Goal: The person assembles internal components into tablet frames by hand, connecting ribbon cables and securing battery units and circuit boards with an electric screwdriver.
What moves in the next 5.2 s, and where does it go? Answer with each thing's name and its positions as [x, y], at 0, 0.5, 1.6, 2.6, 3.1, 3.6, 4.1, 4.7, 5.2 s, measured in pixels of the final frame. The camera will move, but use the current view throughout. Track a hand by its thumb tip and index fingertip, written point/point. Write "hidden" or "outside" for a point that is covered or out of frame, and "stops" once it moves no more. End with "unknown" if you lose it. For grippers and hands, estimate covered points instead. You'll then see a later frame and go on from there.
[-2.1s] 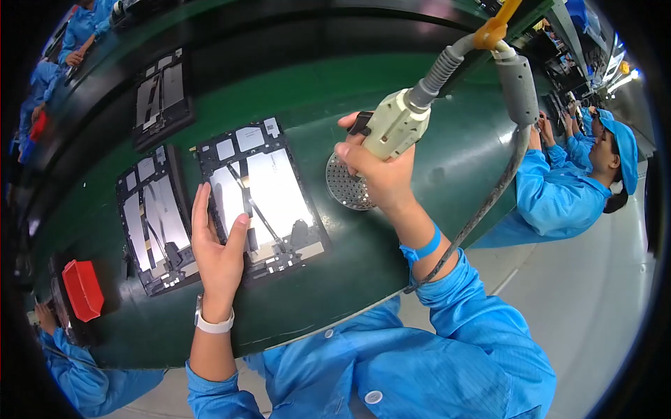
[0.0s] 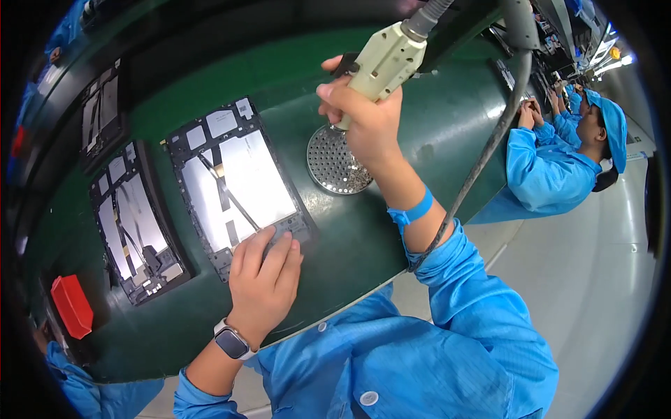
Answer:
cream electric screwdriver: [384, 65] [375, 78] [379, 157] [404, 71] [384, 72] [386, 74] [369, 163] [332, 184] [411, 146]
open tablet frame with ribbon cables: [237, 186] [235, 177] hidden [205, 191] [206, 183] [200, 192] [185, 208] [183, 206] [210, 206]
right hand: [326, 91]/[328, 68] [320, 102]/[323, 84] [302, 192]/[294, 158] [345, 72]/[347, 66] [333, 84]/[335, 77] [334, 85]/[335, 78] [281, 197]/[276, 165] [255, 219]/[251, 199] [306, 178]/[308, 142]

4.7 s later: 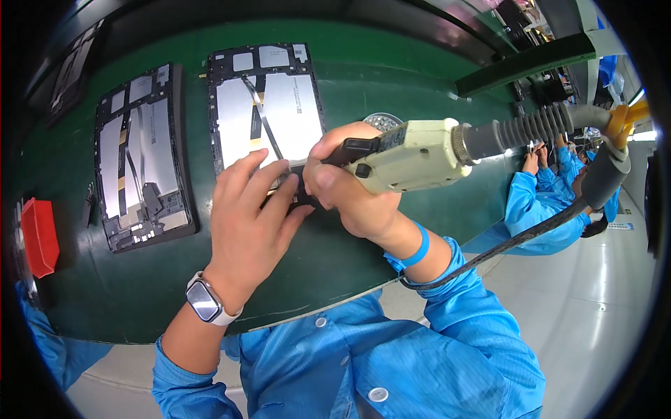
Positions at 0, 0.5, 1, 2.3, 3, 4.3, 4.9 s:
cream electric screwdriver: [409, 157] [483, 141] [458, 134] [432, 126] [442, 123] [428, 125] [431, 124]
open tablet frame with ribbon cables: [266, 124] [310, 126] [344, 121] outside stops
open tablet frame with ribbon cables: [142, 157] [142, 157] [142, 157] [142, 157] [146, 158] [188, 147] [192, 145]
left hand: [296, 210]/[288, 180] [295, 215]/[293, 195] [295, 214]/[293, 196] [199, 130]/[183, 106] [154, 202]/[146, 196] [193, 213]/[176, 202] [208, 220]/[200, 198]
right hand: [313, 177]/[317, 153] [389, 144]/[400, 111] [386, 136]/[399, 106] [375, 133]/[389, 105] [382, 128]/[394, 100] [372, 133]/[383, 102] [373, 135]/[382, 101]

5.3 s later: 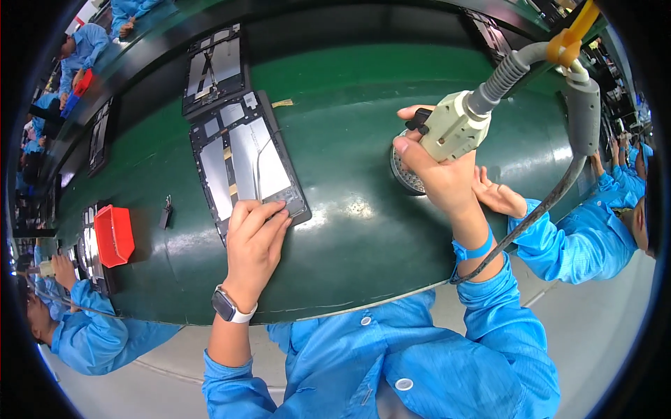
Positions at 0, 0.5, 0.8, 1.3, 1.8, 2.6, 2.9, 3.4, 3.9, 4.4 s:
cream electric screwdriver: [454, 127] [440, 126] [483, 128] [486, 153] [479, 155] [492, 152] [488, 115] [466, 107] [483, 112] [415, 164]
open tablet frame with ribbon cables: [246, 166] [249, 163] [254, 165] [309, 157] [303, 159] [307, 155] [297, 157] [301, 156] [303, 154] [296, 155]
left hand: [284, 222]/[284, 212] [281, 224]/[280, 215] [231, 217]/[215, 195] [301, 209]/[289, 181] [297, 211]/[284, 186] [304, 208]/[294, 183] [283, 212]/[272, 188] [285, 213]/[275, 188] [295, 217]/[290, 195] [337, 223]/[338, 207]
right hand: [400, 142]/[406, 110] [388, 148]/[396, 116] [429, 132]/[438, 112] [433, 155]/[441, 137] [426, 157]/[436, 137] [442, 150]/[453, 129] [436, 116]/[444, 101] [424, 114]/[428, 100] [432, 113]/[436, 99] [355, 180]/[356, 154]

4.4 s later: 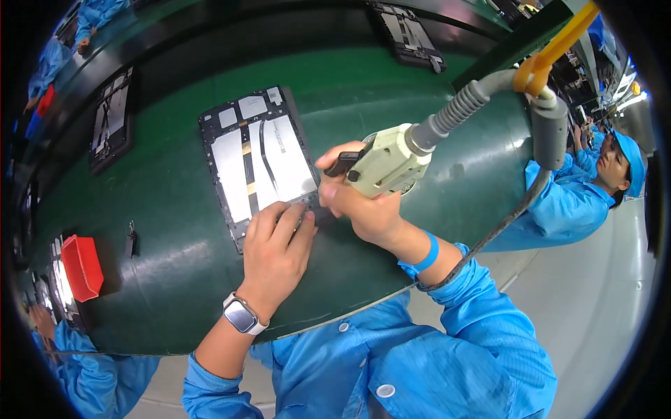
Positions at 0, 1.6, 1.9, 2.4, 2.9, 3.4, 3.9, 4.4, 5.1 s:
cream electric screwdriver: [389, 162] [416, 93] [451, 110] [370, 168] [342, 184] [423, 139] [443, 99] [435, 85] [438, 106]
open tablet frame with ribbon cables: [261, 164] [268, 162] [266, 163] [252, 166] [252, 167] [272, 166] [275, 155] [199, 70] [163, 88]
open tablet frame with ribbon cables: [406, 37] [406, 37] [406, 37] [406, 37] [406, 37] [406, 37] [406, 37] [406, 37] [337, 31]
left hand: [310, 231]/[310, 214] [305, 235]/[308, 217] [302, 239]/[303, 226] [300, 238]/[302, 227] [301, 238]/[299, 220] [298, 238]/[295, 219] [298, 236]/[295, 216] [178, 128]/[178, 112] [325, 62]/[310, 48]
right hand: [327, 185]/[327, 158] [372, 105]/[374, 89] [383, 119]/[379, 93] [304, 198]/[298, 170] [287, 210]/[281, 191] [362, 163]/[365, 131] [390, 121]/[393, 93] [391, 87]/[393, 84] [391, 110]/[400, 99]

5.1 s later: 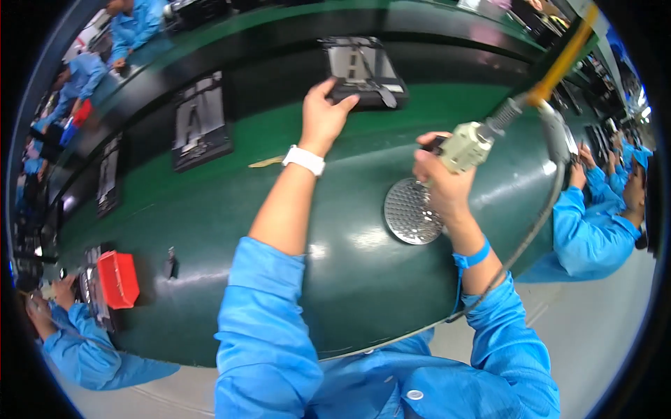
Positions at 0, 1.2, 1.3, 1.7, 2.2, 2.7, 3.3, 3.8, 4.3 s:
cream electric screwdriver: [464, 148] [464, 185] [465, 184] [461, 195] [451, 242] [434, 260] [447, 243] [432, 252] [479, 151]
open tablet frame with ribbon cables: [362, 71] [311, 228] [312, 226] [316, 232] [307, 230] [308, 225] [304, 229] [302, 230] [313, 233]
left hand: [354, 96]/[339, 80] [330, 303]/[344, 290] [330, 303]/[344, 291] [346, 285]/[349, 275] stops
right hand: [418, 153]/[427, 140] [411, 190]/[419, 166] [410, 192]/[419, 168] [401, 208]/[408, 182] [375, 263]/[374, 238] [360, 272]/[360, 254] [368, 262]/[365, 233] [359, 273]/[359, 255] [417, 161]/[418, 141]

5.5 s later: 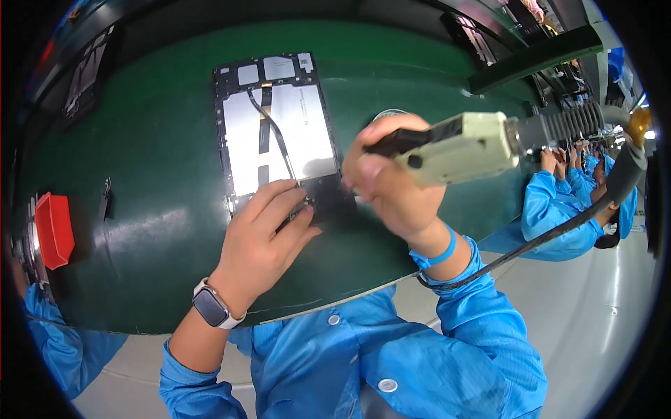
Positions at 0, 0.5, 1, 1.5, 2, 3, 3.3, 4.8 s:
cream electric screwdriver: [457, 149] [423, 175] [465, 148] [490, 140] [493, 136] [503, 131] [502, 96] [463, 69]
left hand: [307, 231]/[307, 212] [305, 216]/[303, 206] [305, 222]/[308, 203] [300, 232]/[305, 210] [306, 233]/[305, 210] [124, 206]/[107, 193] [98, 215]/[92, 204] [228, 91]/[241, 86]
right hand: [357, 166]/[364, 135] [320, 196]/[320, 173] [357, 165]/[364, 131] [397, 142]/[404, 113] [400, 138]/[409, 108] [448, 121]/[455, 96] [440, 85]/[448, 72] [418, 65]/[422, 58]

